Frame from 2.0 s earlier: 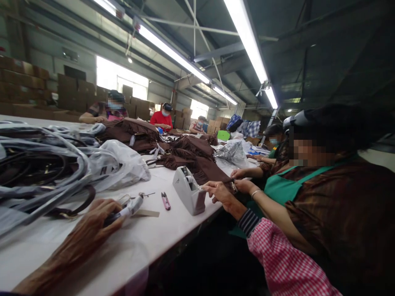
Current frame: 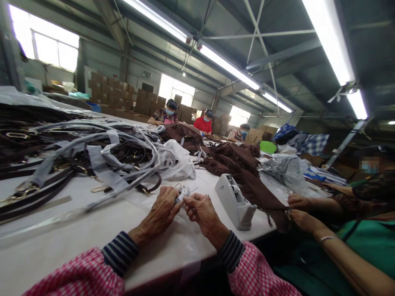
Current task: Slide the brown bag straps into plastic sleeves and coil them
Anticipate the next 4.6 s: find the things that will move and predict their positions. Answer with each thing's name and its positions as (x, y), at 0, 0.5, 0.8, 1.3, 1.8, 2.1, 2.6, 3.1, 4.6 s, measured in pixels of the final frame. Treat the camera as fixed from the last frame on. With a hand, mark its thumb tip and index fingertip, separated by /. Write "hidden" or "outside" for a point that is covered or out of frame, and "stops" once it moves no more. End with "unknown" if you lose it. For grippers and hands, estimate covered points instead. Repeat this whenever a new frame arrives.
coiled brown strap in plastic sleeve: (181, 195) (183, 193) (179, 196) (178, 213) (164, 130) hidden hidden hidden hidden
beige paper strip: (197, 215) (197, 215) (197, 215) (197, 215) (197, 215) (197, 215) (186, 226) (199, 186) (199, 186)
long translucent plastic sleeve: hidden hidden hidden hidden (164, 227) (164, 227) (164, 227) (164, 227) (155, 276)
left hand: (182, 200)/(178, 204) (182, 193)/(180, 204) (184, 196)/(179, 203) (163, 175)/(163, 190) (132, 169)/(137, 180) (120, 169)/(124, 172) (111, 206)/(115, 199) (100, 208)/(111, 197) (133, 215)/(137, 216)
right hand: (183, 197)/(189, 203) (184, 195)/(183, 204) (185, 204)/(182, 194) (185, 210)/(186, 211) (165, 130)/(168, 125) (158, 211)/(162, 210) (199, 237)/(196, 230) (169, 226)/(172, 223) outside

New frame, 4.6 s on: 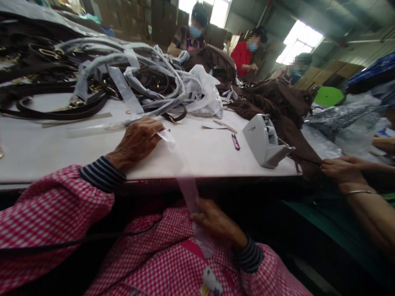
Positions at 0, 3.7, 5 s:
long translucent plastic sleeve: (184, 177) (305, 178) (123, 171)
left hand: (162, 133)/(166, 136) (190, 89)/(187, 87) (142, 230)/(183, 166)
right hand: (191, 221)/(190, 217) (307, 175)/(296, 192) (160, 151)/(165, 141)

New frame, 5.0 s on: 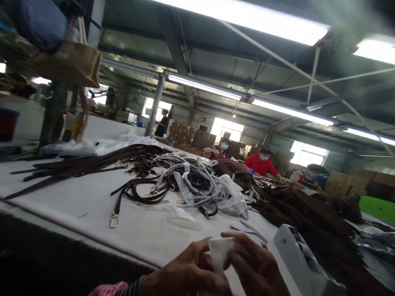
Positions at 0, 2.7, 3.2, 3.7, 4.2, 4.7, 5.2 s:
long translucent plastic sleeve: (219, 257) (161, 255) (165, 263) (154, 273) (151, 240) (152, 224) (144, 231)
right hand: (227, 250)/(220, 242) (186, 216)/(184, 221) (193, 216)/(189, 225) (153, 256)/(163, 262) (143, 235)/(157, 240) (155, 198)/(154, 201) (133, 203)/(132, 203)

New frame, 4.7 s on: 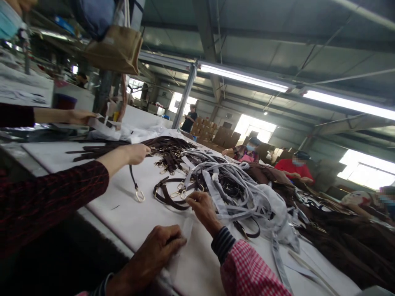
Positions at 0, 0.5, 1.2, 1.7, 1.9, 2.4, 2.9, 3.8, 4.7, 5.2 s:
long translucent plastic sleeve: (184, 234) (175, 244) (173, 279) outside outside outside outside outside outside outside
brown bag strap with gold buckle: (169, 194) (168, 188) (184, 230) outside outside outside (265, 251) (253, 239) (247, 257) (246, 261)
left hand: (186, 240)/(173, 252) (180, 245)/(171, 256) (173, 280)/(163, 291) unknown
right hand: (185, 200)/(184, 204) (162, 200)/(161, 200) (193, 263)/(190, 266) outside outside outside (258, 238)/(244, 227) (241, 255)/(226, 244) (252, 247)/(233, 243) (246, 255)/(231, 248)

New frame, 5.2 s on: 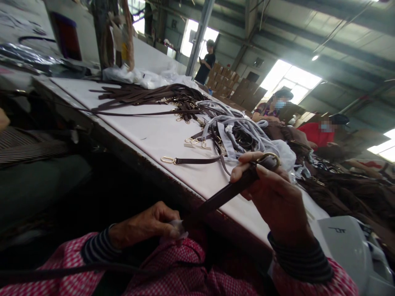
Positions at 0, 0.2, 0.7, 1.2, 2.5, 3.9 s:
long translucent plastic sleeve: (176, 231) (179, 226) (190, 210) (198, 207) (208, 209) (187, 217)
brown bag strap with gold buckle: (254, 171) (254, 170) (259, 171) (251, 178) (242, 182) (246, 209)
left hand: (179, 236)/(177, 242) (184, 227)/(184, 236) (202, 235)/(196, 218) (217, 222)/(202, 216) (224, 217)/(217, 181) (193, 233)/(176, 234)
right hand: (257, 164)/(245, 160) (254, 166)/(243, 162) (258, 168)/(247, 163) (250, 174)/(242, 171) (233, 183)/(225, 181) (265, 212)/(253, 205)

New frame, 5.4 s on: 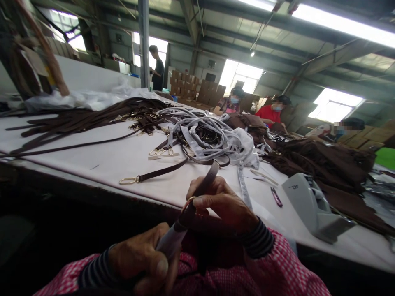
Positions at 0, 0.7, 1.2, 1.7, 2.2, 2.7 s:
long translucent plastic sleeve: (168, 245) (177, 222) (187, 237) (183, 224) (181, 216) (181, 214)
brown bag strap with gold buckle: (188, 211) (191, 208) (202, 228) (204, 209) (206, 196) (203, 198)
left hand: (170, 270)/(168, 288) (194, 237)/(181, 244) (205, 264)/(192, 259) unknown
right hand: (194, 204)/(191, 203) (194, 207)/(196, 202) (198, 247)/(197, 239) unknown

